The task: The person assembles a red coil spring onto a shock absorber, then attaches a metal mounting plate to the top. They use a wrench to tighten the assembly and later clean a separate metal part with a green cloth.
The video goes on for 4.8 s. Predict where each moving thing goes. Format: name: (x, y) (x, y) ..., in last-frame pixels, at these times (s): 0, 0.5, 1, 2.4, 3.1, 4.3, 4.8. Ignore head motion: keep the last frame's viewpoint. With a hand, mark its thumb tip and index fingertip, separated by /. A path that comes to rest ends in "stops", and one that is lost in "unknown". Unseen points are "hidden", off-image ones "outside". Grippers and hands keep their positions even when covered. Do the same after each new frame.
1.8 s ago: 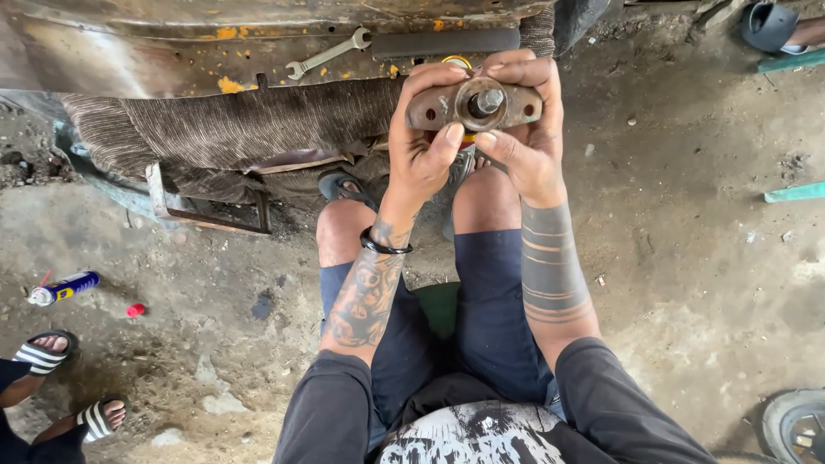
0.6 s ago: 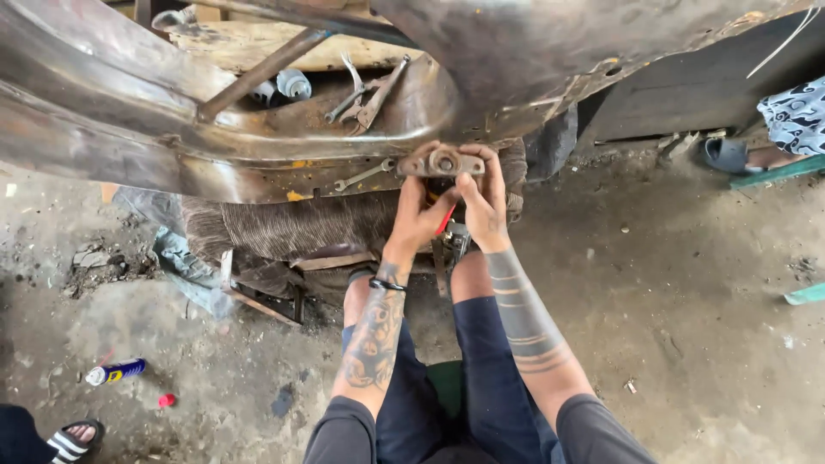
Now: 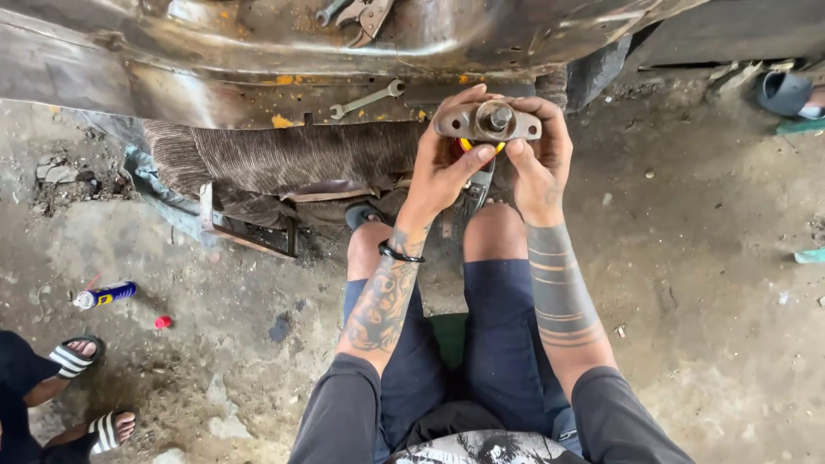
rusty oval mounting plate: (489, 122) (568, 47) (549, 111) outside (735, 382) (481, 412) (496, 380)
red spring shock absorber with round hub plate: (481, 152) (478, 144) (480, 149) hidden outside outside outside
left hand: (493, 147)/(484, 89) (501, 143)/(496, 109) (502, 157)/(493, 123) unknown
right hand: (515, 143)/(518, 107) (607, 84)/(615, 20) (590, 116)/(569, 97) outside (780, 379)/(735, 346) (464, 407)/(452, 395) (486, 357)/(468, 352)

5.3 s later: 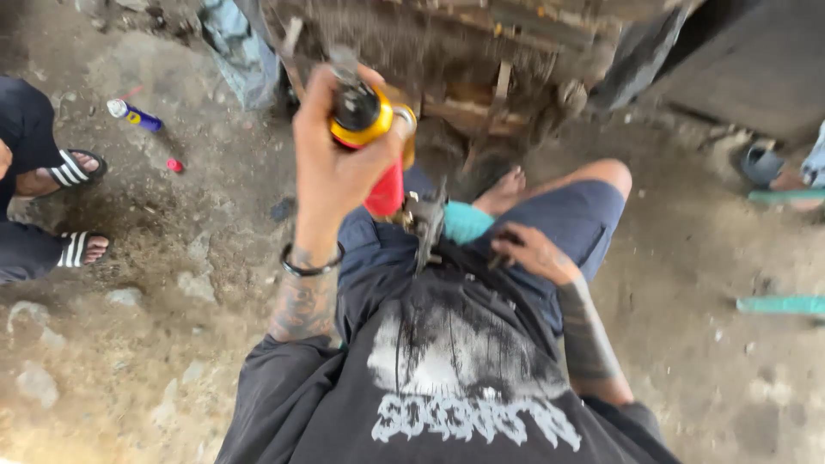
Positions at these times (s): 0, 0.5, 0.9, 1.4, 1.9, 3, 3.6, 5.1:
rusty oval mounting plate: (503, 250) (549, 223) (543, 64) (400, 67) (363, 78) (391, 80) (480, 36) (497, 201)
red spring shock absorber with round hub plate: (380, 180) (381, 206) (370, 202) (375, 139) (361, 138) (385, 139) (384, 157) (384, 124)
left hand: (397, 124)/(373, 95) (420, 137)/(400, 95) (405, 122)/(384, 82) (419, 122)/(390, 79) (409, 123)/(376, 79) (397, 105)/(412, 84) (400, 98)/(408, 85) (330, 6)/(335, 27)
right hand: (493, 244)/(493, 245) (536, 217)/(536, 212) (581, 88)/(576, 56) (410, 105)/outside (365, 118)/(368, 31) (425, 110)/(442, 32) (510, 59)/(524, 28) (510, 202)/(504, 205)

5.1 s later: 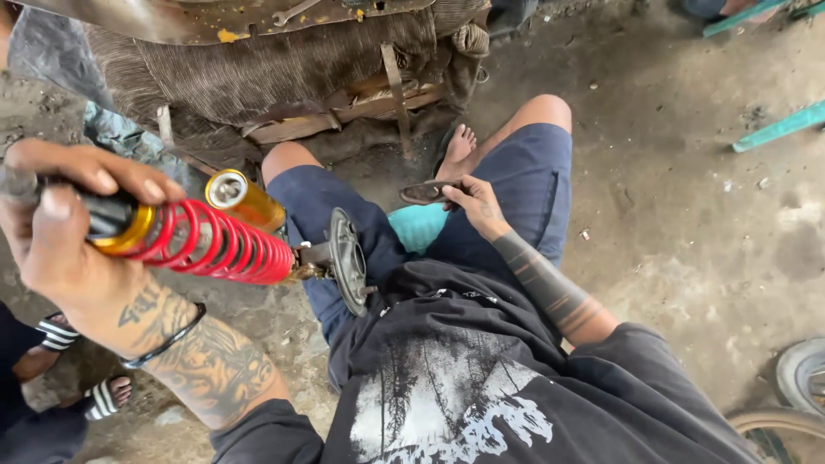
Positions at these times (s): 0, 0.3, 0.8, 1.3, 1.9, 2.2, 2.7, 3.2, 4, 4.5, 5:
rusty oval mounting plate: (432, 192) (428, 188) (433, 173) (444, 165) (465, 158) (418, 40) hidden hidden outside outside outside
red spring shock absorber with round hub plate: (226, 245) (248, 244) (272, 238) (358, 175) (269, 175) (251, 173) (249, 208) (240, 201) (255, 217) stops
left hand: (67, 186)/(102, 188) (61, 249)/(140, 251) (98, 285)/(121, 271) (289, 142)/(310, 160) (181, 179)/(215, 181) (137, 189)/(170, 187) (114, 241)/(140, 234) (102, 230)/(138, 221) (108, 238)/(150, 227) (114, 246)/(150, 234) (116, 243)/(157, 235)
right hand: (444, 187)/(441, 192) (442, 184)/(439, 189) (448, 171)/(443, 174) (459, 166)/(454, 168) (466, 146)/(464, 145) (405, 37)/(415, 44) unknown

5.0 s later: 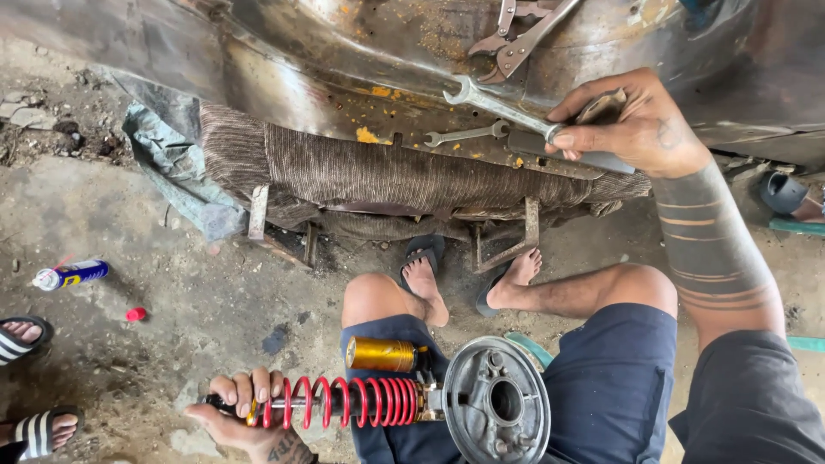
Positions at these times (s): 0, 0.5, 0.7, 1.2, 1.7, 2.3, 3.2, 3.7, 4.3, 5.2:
rusty oval mounting plate: (601, 108) (603, 154) (625, 206) (729, 409) outside outside (528, 53) (510, 74) (493, 95) (550, 354)
red spring shock absorber with round hub plate: (357, 402) (352, 416) (351, 421) (352, 443) (349, 451) (356, 445) (355, 443) (340, 433) (362, 424) (381, 405)
large silver open-end wrench: (505, 110) (499, 164) (499, 215) (558, 431) outside outside (468, 51) (416, 24) (421, 43) hidden
left hand: (188, 410)/(238, 402) (181, 422)/(234, 416) (181, 432)/(230, 420) (172, 452)/(222, 445) outside/(218, 462) (171, 462)/(220, 456) (187, 434)/(237, 434) (165, 440)/(215, 431) (170, 456)/(228, 445) (220, 415)/(250, 408)
right hand: (556, 142)/(550, 126) (556, 191)/(546, 167) (567, 243)/(555, 217) (638, 432)/(620, 385) outside outside (503, 50)/(510, 47) (458, 47)/(451, 38) (476, 107)/(473, 91) (535, 347)/(526, 331)

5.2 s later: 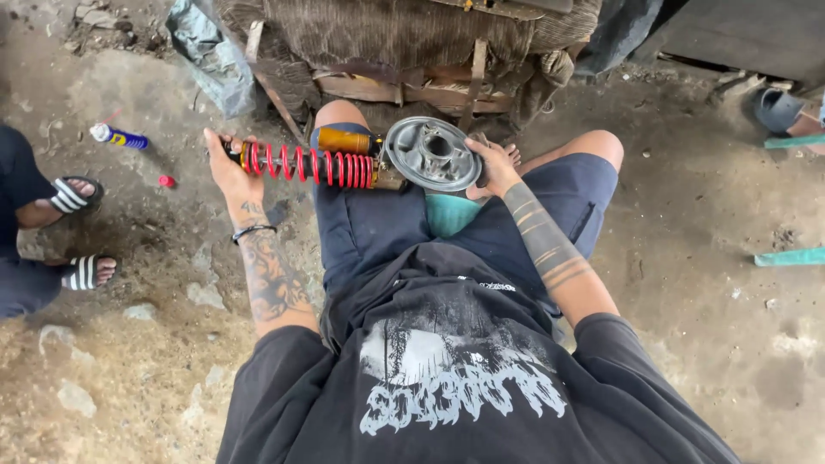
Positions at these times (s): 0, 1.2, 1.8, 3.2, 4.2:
rusty oval mounting plate: (480, 157) (482, 165) (480, 164) (495, 139) (410, 132)
red spring shock absorber with round hub plate: (329, 168) (326, 156) (323, 156) (319, 165) (258, 187)
left hand: (202, 132)/(226, 141) (223, 127)/(234, 133) (223, 128)/(235, 134) (216, 153)/(237, 154) (175, 227)/(203, 199)
right hand: (462, 140)/(462, 143) (469, 140)/(468, 149) (469, 141)/(464, 146) (536, 108)/(480, 112) (392, 143)/(392, 125)

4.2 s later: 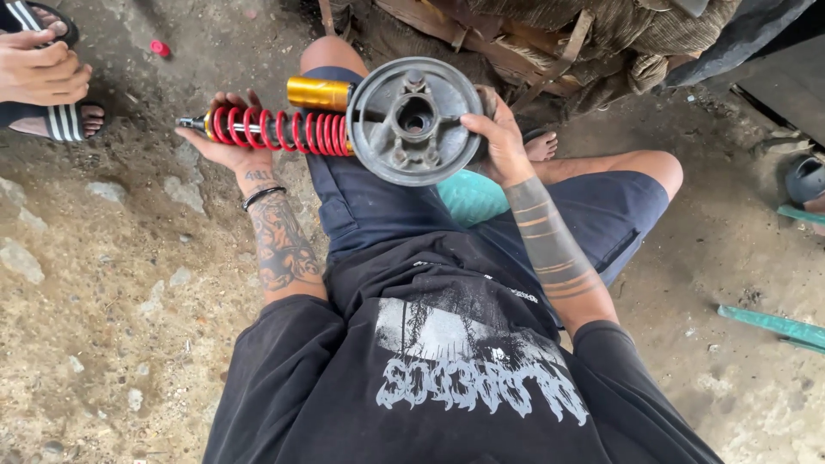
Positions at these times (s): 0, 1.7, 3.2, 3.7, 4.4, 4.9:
rusty oval mounting plate: (487, 110) (426, 150) (515, 106) (484, 101) (450, 96) (479, 85)
red spring shock absorber with round hub plate: (307, 133) (273, 139) (44, 2) stops
flat dark metal file: (686, 5) (686, 5) (686, 5) (686, 5) outside (561, 104)
left hand: (177, 129)/(217, 104) (189, 144)/(198, 118) (500, 97)/(508, 84) (459, 80)/(479, 75) (434, 72)/(460, 65) (459, 75)/(488, 52)
right hand: (463, 116)/(468, 92) (395, 148)/(400, 114) (539, 102)/(523, 69) (487, 117)/(497, 96) outside (567, 169)/(585, 139)

